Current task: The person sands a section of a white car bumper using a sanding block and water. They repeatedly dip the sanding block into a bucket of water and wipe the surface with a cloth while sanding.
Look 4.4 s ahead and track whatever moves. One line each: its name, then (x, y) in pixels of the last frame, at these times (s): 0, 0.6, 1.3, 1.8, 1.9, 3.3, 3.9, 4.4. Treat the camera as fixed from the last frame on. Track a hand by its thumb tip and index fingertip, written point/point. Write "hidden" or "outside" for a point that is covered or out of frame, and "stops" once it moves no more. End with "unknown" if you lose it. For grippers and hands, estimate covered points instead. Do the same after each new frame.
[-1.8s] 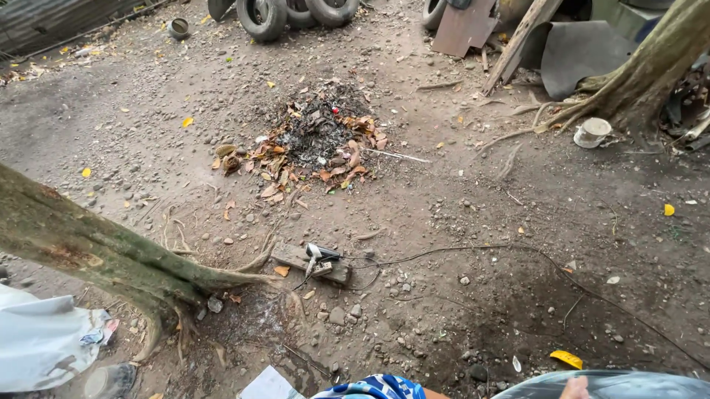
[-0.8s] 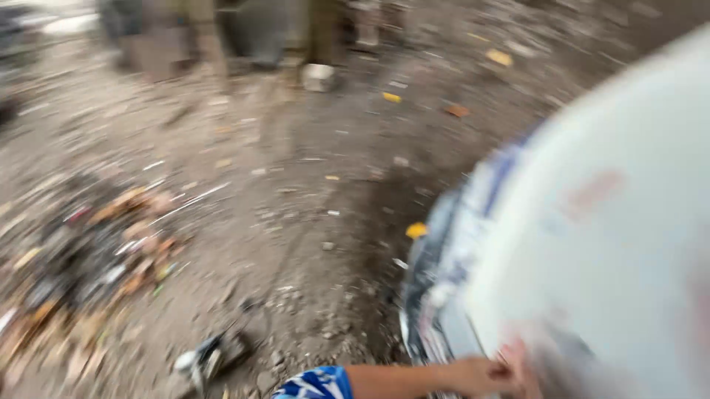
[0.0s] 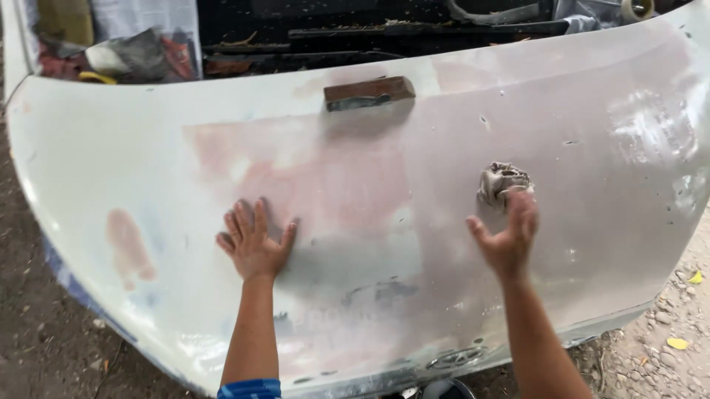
brown sanding block with sandpaper: (368, 93) (368, 93) (401, 195) (455, 341) (482, 350) (550, 338) (536, 345) (452, 314)
crumpled gray cloth: (505, 185) (375, 103) (412, 244) outside outside (568, 324) (518, 356) (605, 379)
left hand: (294, 226)/(257, 200) (292, 223)/(254, 197) (301, 227)/(297, 208) (428, 320)/(417, 300) (445, 332)/(434, 310) (522, 344)/(506, 330) (510, 352)/(496, 338) (533, 390)/(523, 378)
right hand: (472, 218)/(512, 190) (376, 113)/(366, 55) (396, 217)/(403, 187) (447, 390)/(451, 334) outside/(468, 356) (536, 341)/(538, 334) (491, 354)/(491, 351) outside/(567, 368)

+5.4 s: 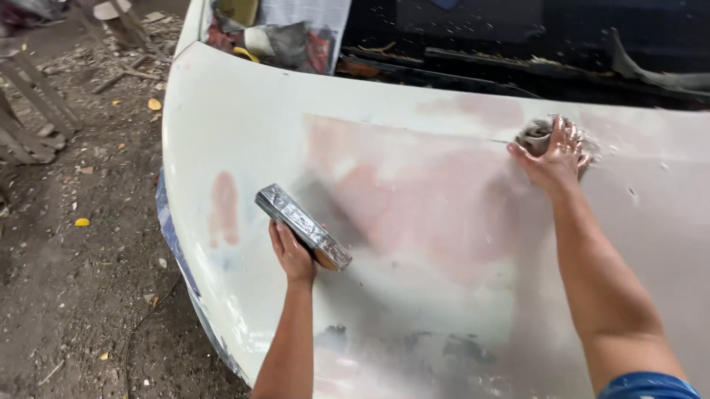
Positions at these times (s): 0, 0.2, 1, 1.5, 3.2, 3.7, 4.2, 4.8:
brown sanding block with sandpaper: (303, 227) (306, 222) (287, 229) (299, 232) hidden hidden (474, 317) (587, 165)
crumpled gray cloth: (551, 142) (467, 96) (528, 137) (449, 181) hidden hidden (401, 191) (401, 191)
left hand: (284, 221)/(282, 208) (283, 214)/(283, 200) (268, 223)/(264, 210) (279, 223)/(278, 210) unknown
right hand: (519, 141)/(559, 115) (441, 99)/(459, 78) (515, 144)/(515, 142) (436, 196)/(430, 181) unknown

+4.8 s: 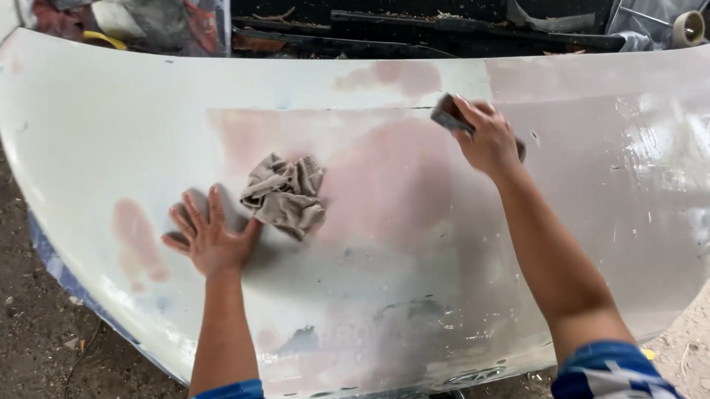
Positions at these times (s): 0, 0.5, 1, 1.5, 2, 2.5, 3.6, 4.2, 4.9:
brown sanding block with sandpaper: (475, 125) (423, 87) (423, 96) (448, 90) (459, 98) (470, 92) (455, 87) (404, 87) (432, 95)
crumpled gray cloth: (285, 195) (285, 195) (285, 195) (295, 187) (303, 188) stops
left hand: (260, 222)/(212, 189) (267, 220)/(217, 190) (261, 225)/(211, 194) (295, 209)/(290, 171) (301, 206)/(296, 171) stops
right hand: (457, 135)/(457, 101) (413, 102)/(394, 84) (408, 110)/(392, 94) (431, 102)/(414, 86) (437, 111)/(419, 98) (446, 99)/(431, 90) (437, 100)/(419, 86) (391, 104)/(372, 88) (410, 111)/(392, 94)

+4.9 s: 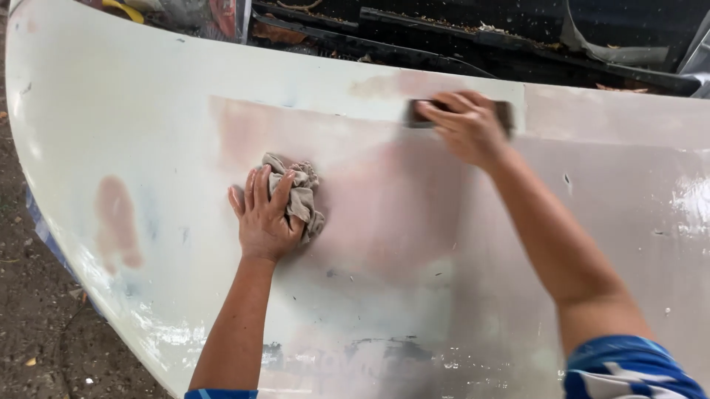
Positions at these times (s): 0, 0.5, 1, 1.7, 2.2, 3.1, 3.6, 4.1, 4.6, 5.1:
brown sanding block with sandpaper: (459, 114) (457, 115) (460, 108) (479, 113) (484, 116) (429, 119) (446, 137) (438, 128) (434, 132) (430, 132)
left hand: (294, 209)/(291, 172) (295, 209)/(291, 172) (294, 210)/(291, 171) (295, 210)/(294, 172) (300, 209)/(294, 172) (298, 212)/(295, 172) (296, 217)/(290, 176) (299, 231)/(277, 181) stops
right hand: (431, 128)/(414, 107) (436, 126)/(419, 105) (440, 124)/(422, 105) (452, 123)/(439, 103) (458, 127)/(443, 105) (406, 129)/(389, 107) (425, 131)/(414, 102) (427, 132)/(430, 100) (425, 137)/(430, 102) (413, 137)/(418, 102)

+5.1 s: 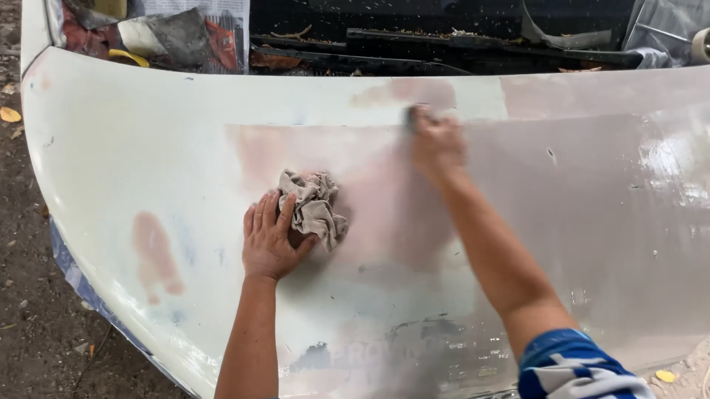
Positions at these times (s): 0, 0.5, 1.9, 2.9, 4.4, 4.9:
brown sanding block with sandpaper: (428, 131) (421, 131) (331, 104) (369, 76) (390, 101) (386, 89)
right hand: (414, 137)/(414, 105) (407, 137)/(404, 109) (319, 125)/(296, 105) (350, 94)/(338, 63) (356, 116)/(365, 88) (314, 116)/(319, 79)

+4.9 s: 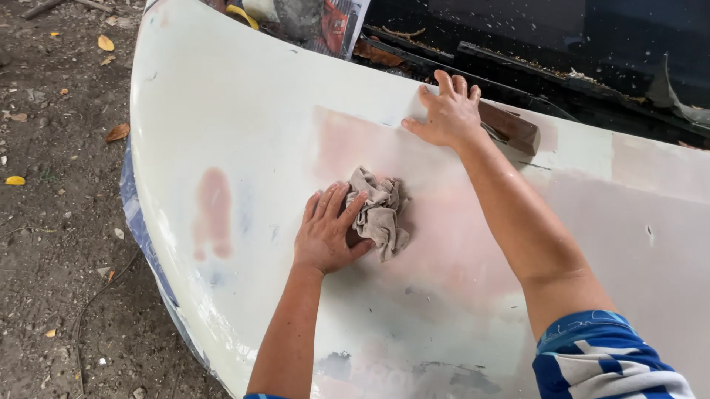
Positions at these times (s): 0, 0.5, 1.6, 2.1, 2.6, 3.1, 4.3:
brown sanding block with sandpaper: (490, 120) (491, 123) (483, 110) (481, 115) (491, 151) (497, 150) (486, 151)
right hand: (407, 126)/(423, 90) (415, 122)/(428, 84) (447, 122)/(473, 102) (446, 122)/(473, 105) (455, 151)/(482, 125) (459, 155)/(486, 130) (446, 152)/(471, 127)

